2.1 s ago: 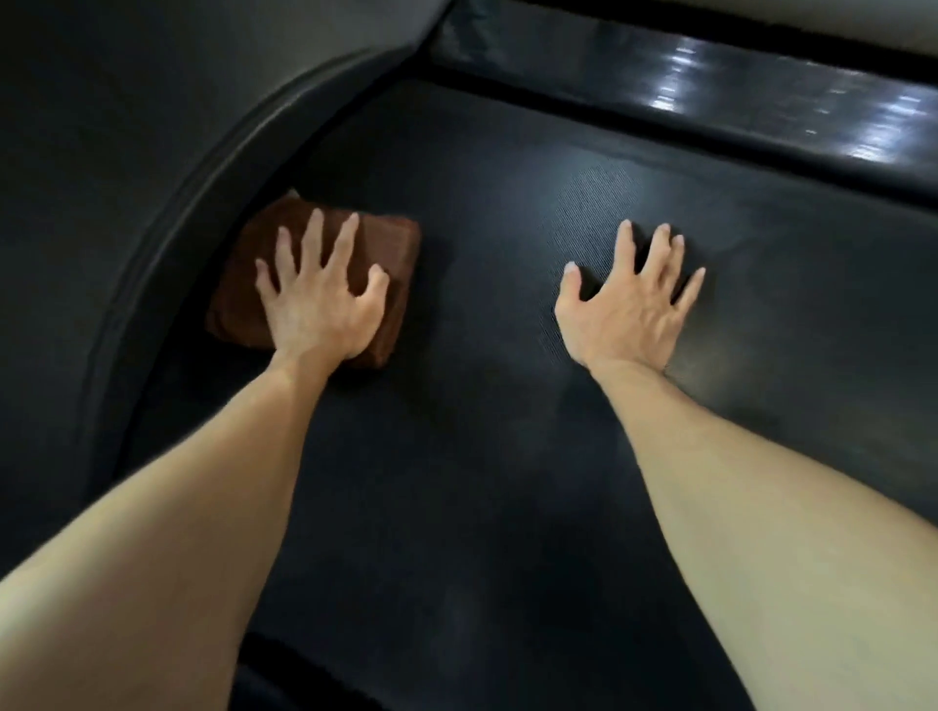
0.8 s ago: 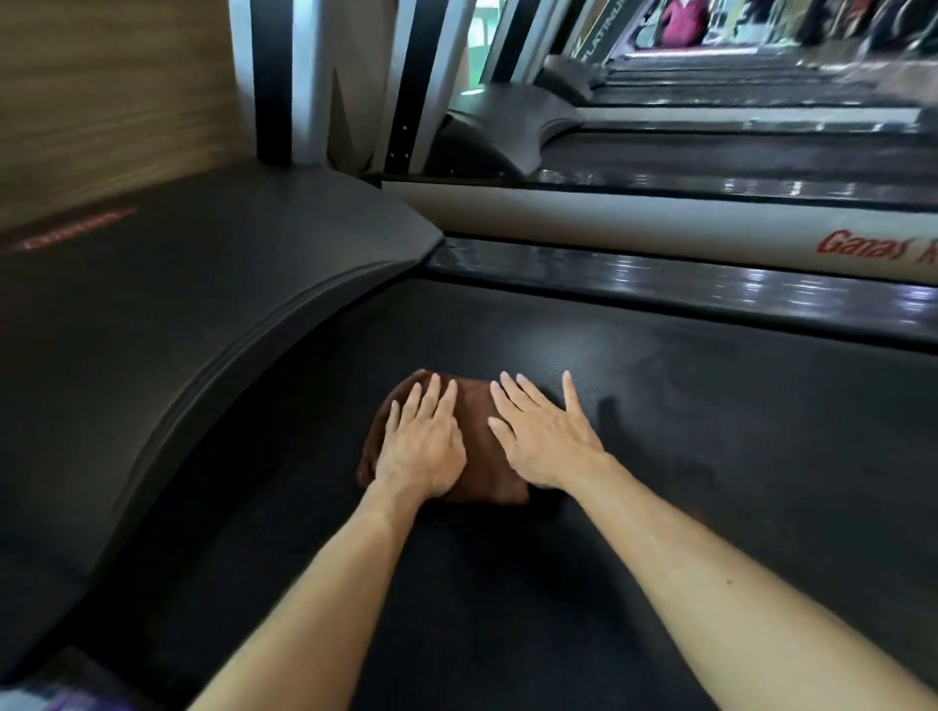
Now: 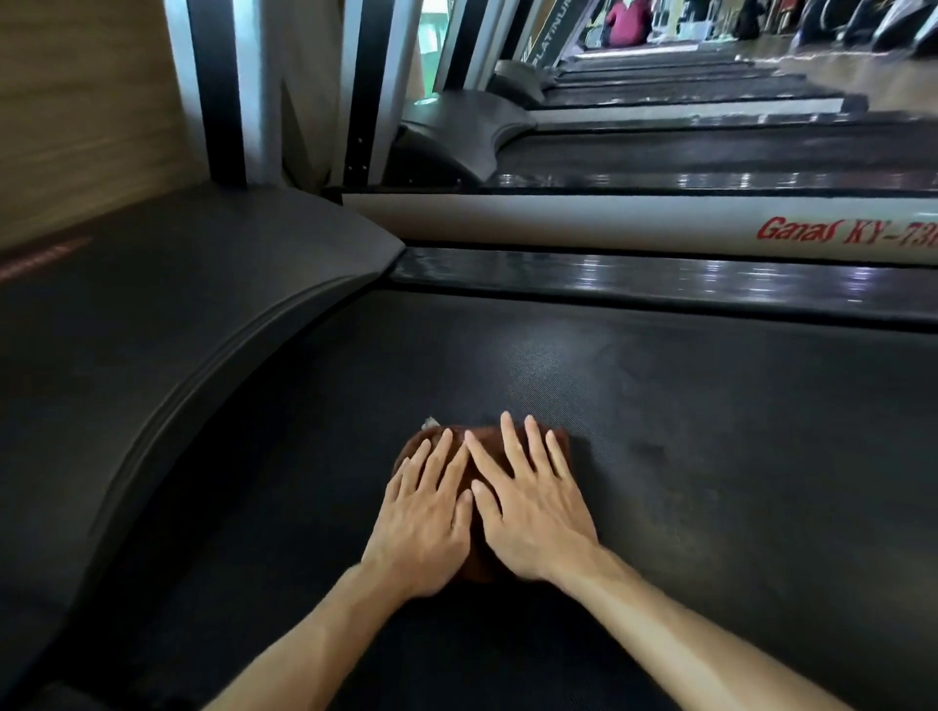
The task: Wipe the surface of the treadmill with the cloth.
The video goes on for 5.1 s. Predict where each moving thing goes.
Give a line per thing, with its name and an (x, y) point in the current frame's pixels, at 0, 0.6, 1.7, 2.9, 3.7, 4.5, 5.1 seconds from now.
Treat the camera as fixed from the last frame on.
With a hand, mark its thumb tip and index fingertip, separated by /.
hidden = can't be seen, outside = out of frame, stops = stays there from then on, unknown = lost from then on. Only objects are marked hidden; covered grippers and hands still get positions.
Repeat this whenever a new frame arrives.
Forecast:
brown cloth: (484, 498) (721, 646) (853, 608) outside (691, 554) (722, 387) (638, 377)
left hand: (465, 490)/(461, 435) (582, 519)/(582, 453) (566, 530)/(566, 469) (562, 525)/(564, 469) (559, 448)/(534, 399) (550, 446)/(534, 398) (550, 446)/(534, 397)
right hand: (483, 480)/(474, 425) (651, 606)/(640, 522) (748, 550)/(813, 492) outside/(739, 590) (629, 549)/(632, 475) (665, 375)/(693, 349) (601, 379)/(599, 351)

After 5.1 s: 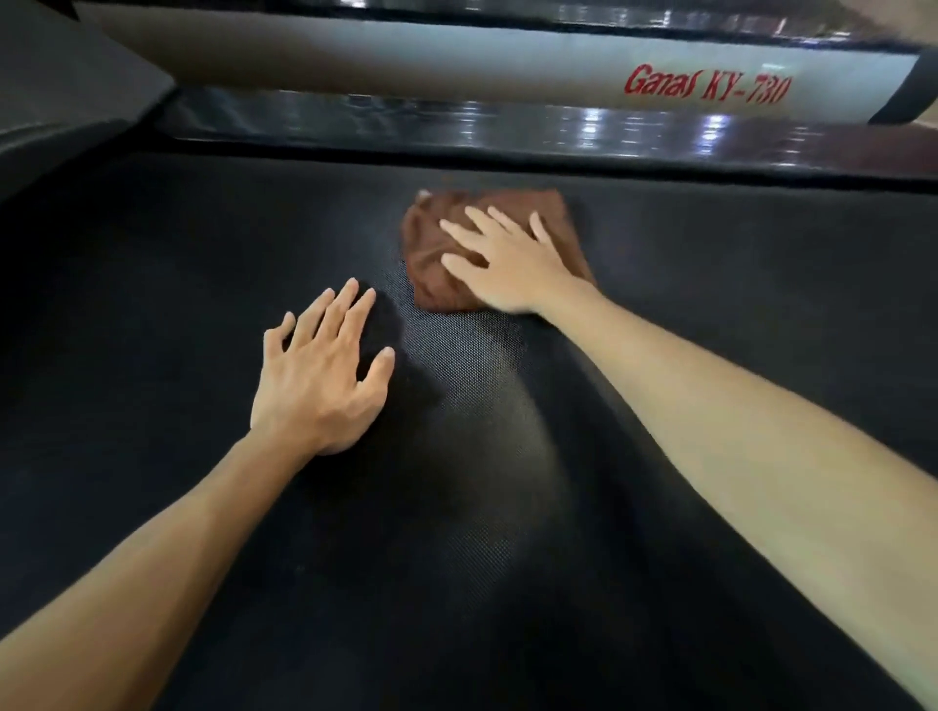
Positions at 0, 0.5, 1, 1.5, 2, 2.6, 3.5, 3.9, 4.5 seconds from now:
brown cloth: (494, 251) (537, 290) (569, 272) (579, 238) (514, 241) (405, 350) (639, 455) (676, 558) (575, 504)
left hand: (384, 346)/(365, 287) (386, 348)/(366, 289) (385, 349)/(362, 291) (386, 349)/(365, 288) (388, 346)/(365, 286) (240, 455)/(173, 359) (384, 415)/(364, 336) (428, 409)/(422, 335) (430, 408)/(425, 336)
right hand: (450, 256)/(448, 221) (494, 296)/(485, 254) (520, 269)/(520, 233) (528, 238)/(534, 208) (457, 241)/(463, 209) (350, 368)/(333, 322) (572, 454)/(562, 385) (610, 569)/(589, 471) (502, 523)/(497, 436)

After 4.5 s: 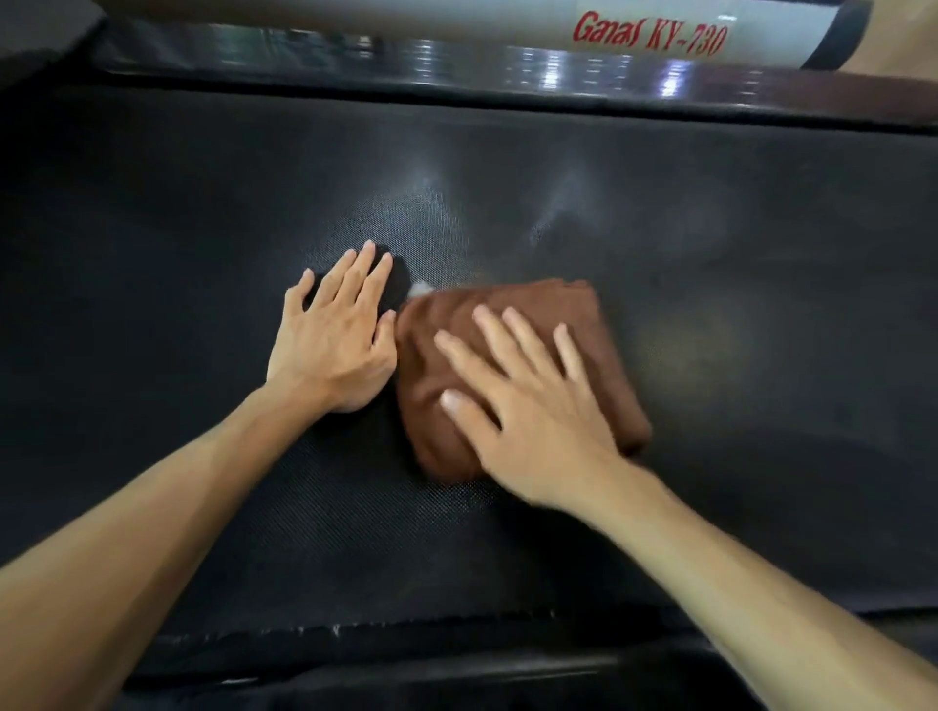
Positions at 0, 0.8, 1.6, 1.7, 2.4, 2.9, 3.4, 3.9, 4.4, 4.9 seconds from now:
brown cloth: (517, 378) (506, 212) (489, 206) (460, 245) (288, 309) (399, 382) (747, 355) (760, 330) (757, 388) (813, 499)
left hand: (390, 311)/(383, 252) (388, 308)/(383, 252) (390, 307)/(371, 243) (403, 303)/(367, 234) (356, 330)/(349, 270) (402, 397)/(387, 312) (773, 365)/(734, 290) (637, 329)/(620, 269) (617, 323)/(611, 269) (611, 322)/(609, 267)
right hand: (456, 393)/(450, 330) (456, 214)/(457, 182) (438, 206)/(435, 173) (424, 234)/(409, 201) (521, 224)/(507, 189) (454, 337)/(453, 278) (815, 323)/(798, 279) (698, 286)/(785, 257) (676, 361)/(736, 291) (712, 471)/(776, 378)

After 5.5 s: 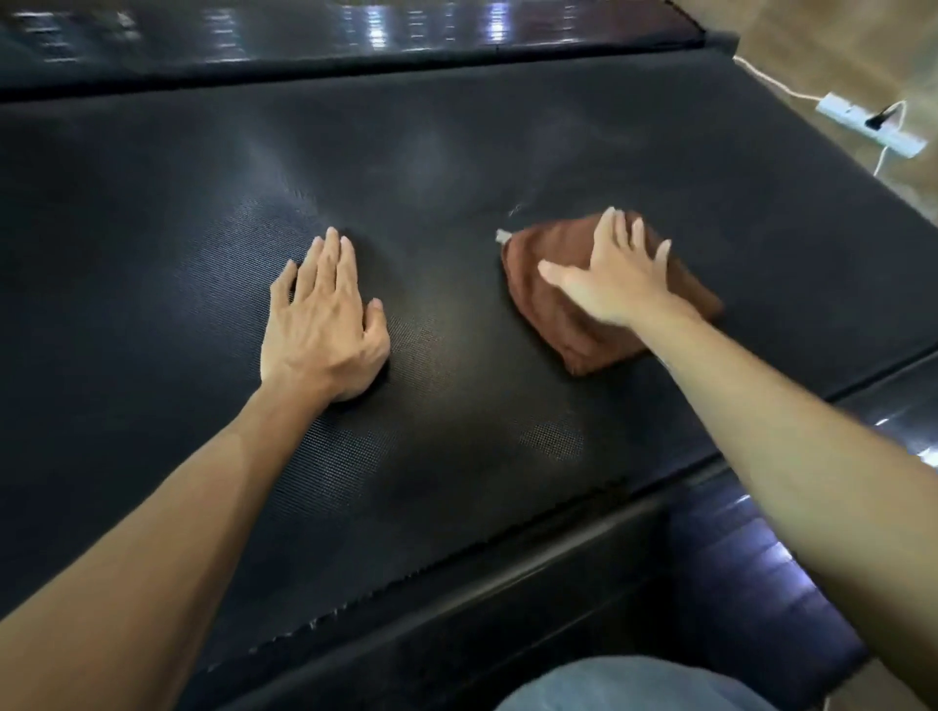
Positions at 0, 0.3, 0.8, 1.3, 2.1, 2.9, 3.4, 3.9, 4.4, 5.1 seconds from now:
brown cloth: (604, 290) (546, 309) (551, 289) (562, 239) (526, 274) (581, 326) (613, 343) (631, 298) (604, 299) (688, 339)
right hand: (546, 260)/(616, 210) (470, 282)/(497, 223) (475, 269)/(494, 207) (497, 205)/(525, 165) (454, 240)/(476, 188) (502, 290)/(530, 229) (542, 291)/(580, 242) (557, 245)/(605, 218) (531, 251)/(590, 217) (622, 269)/(683, 253)

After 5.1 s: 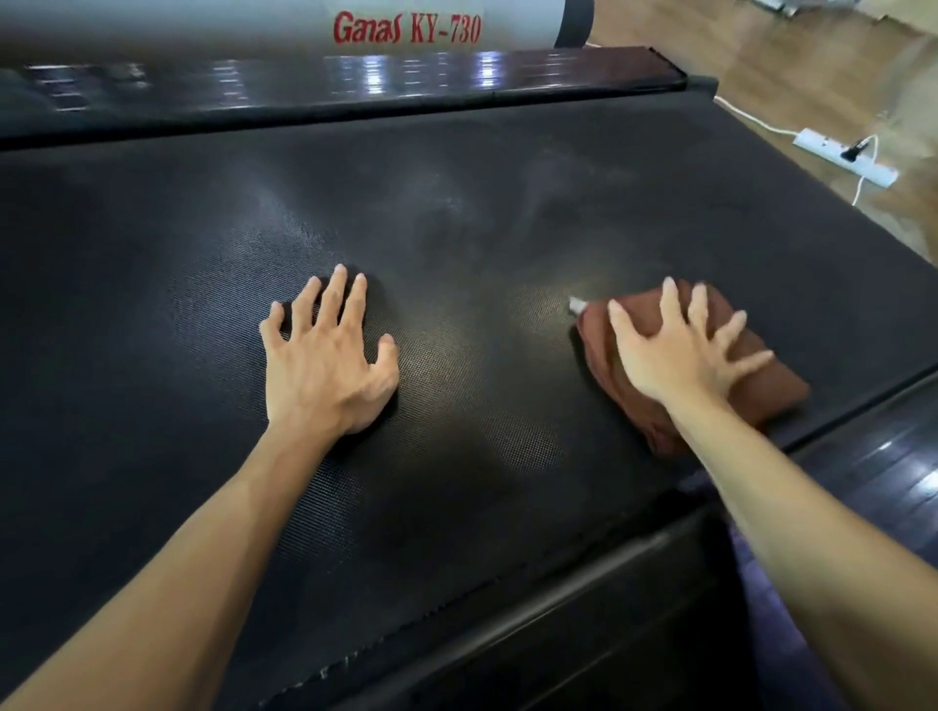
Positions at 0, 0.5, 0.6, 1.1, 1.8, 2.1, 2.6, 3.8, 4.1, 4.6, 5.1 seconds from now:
brown cloth: (686, 367) (536, 253) (458, 251) (471, 225) (392, 170) (445, 161) (436, 238) (368, 379) (374, 375) (397, 371) (761, 311)
left hand: (389, 335)/(355, 278) (368, 281)/(328, 233) (348, 251)/(309, 209) (335, 247)/(293, 206) (333, 251)/(282, 211) (336, 250)/(285, 211) (322, 246)/(281, 206) (400, 340)/(380, 284) (393, 366)/(303, 303) (397, 389)/(332, 319) (789, 312)/(728, 258)
right hand: (619, 300)/(677, 283) (461, 218)/(509, 190) (388, 239)/(419, 196) (405, 230)/(422, 183) (332, 163)/(343, 131) (382, 149)/(406, 123) (371, 238)/(366, 189) (392, 285)/(366, 248) (400, 324)/(377, 274) (405, 341)/(396, 286) (801, 290)/(770, 254)

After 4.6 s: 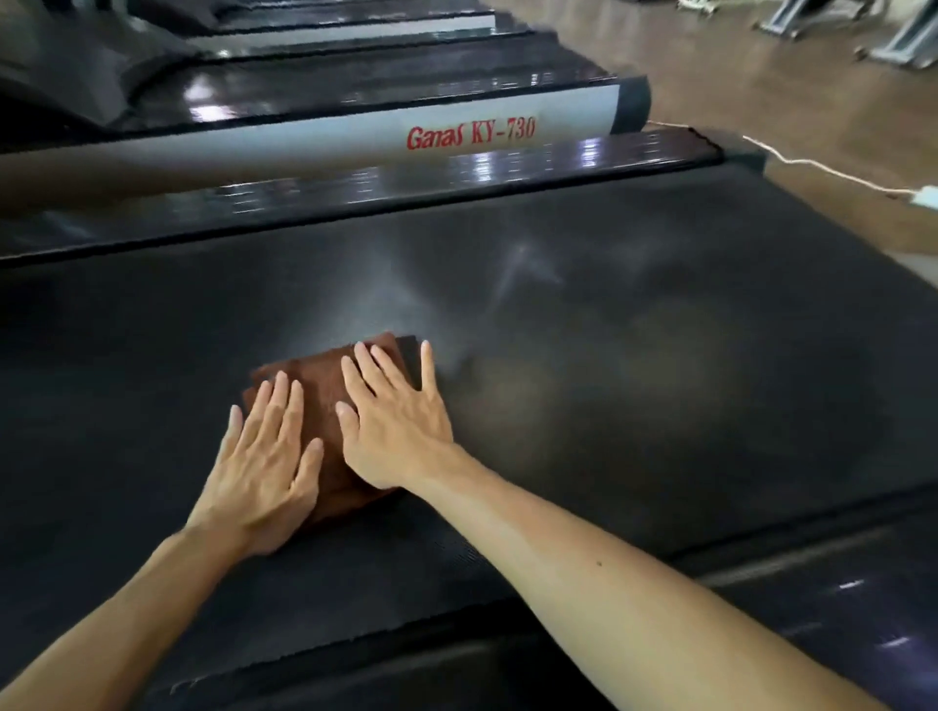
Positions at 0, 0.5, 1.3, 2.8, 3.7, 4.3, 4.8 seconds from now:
brown cloth: (334, 428) (741, 395) (776, 426) (743, 402) (786, 434) (775, 333) (668, 287)
left hand: (313, 443)/(290, 379) (758, 399)/(704, 336) (595, 366)/(571, 317) (587, 364)/(549, 319) (581, 364)/(548, 317) (559, 347)/(525, 298) (562, 347)/(508, 300)
right hand: (343, 402)/(352, 353) (784, 375)/(765, 332) (695, 399)/(718, 339) (667, 382)/(678, 329) (703, 418)/(707, 355) (705, 298)/(736, 277) (601, 272)/(624, 248)

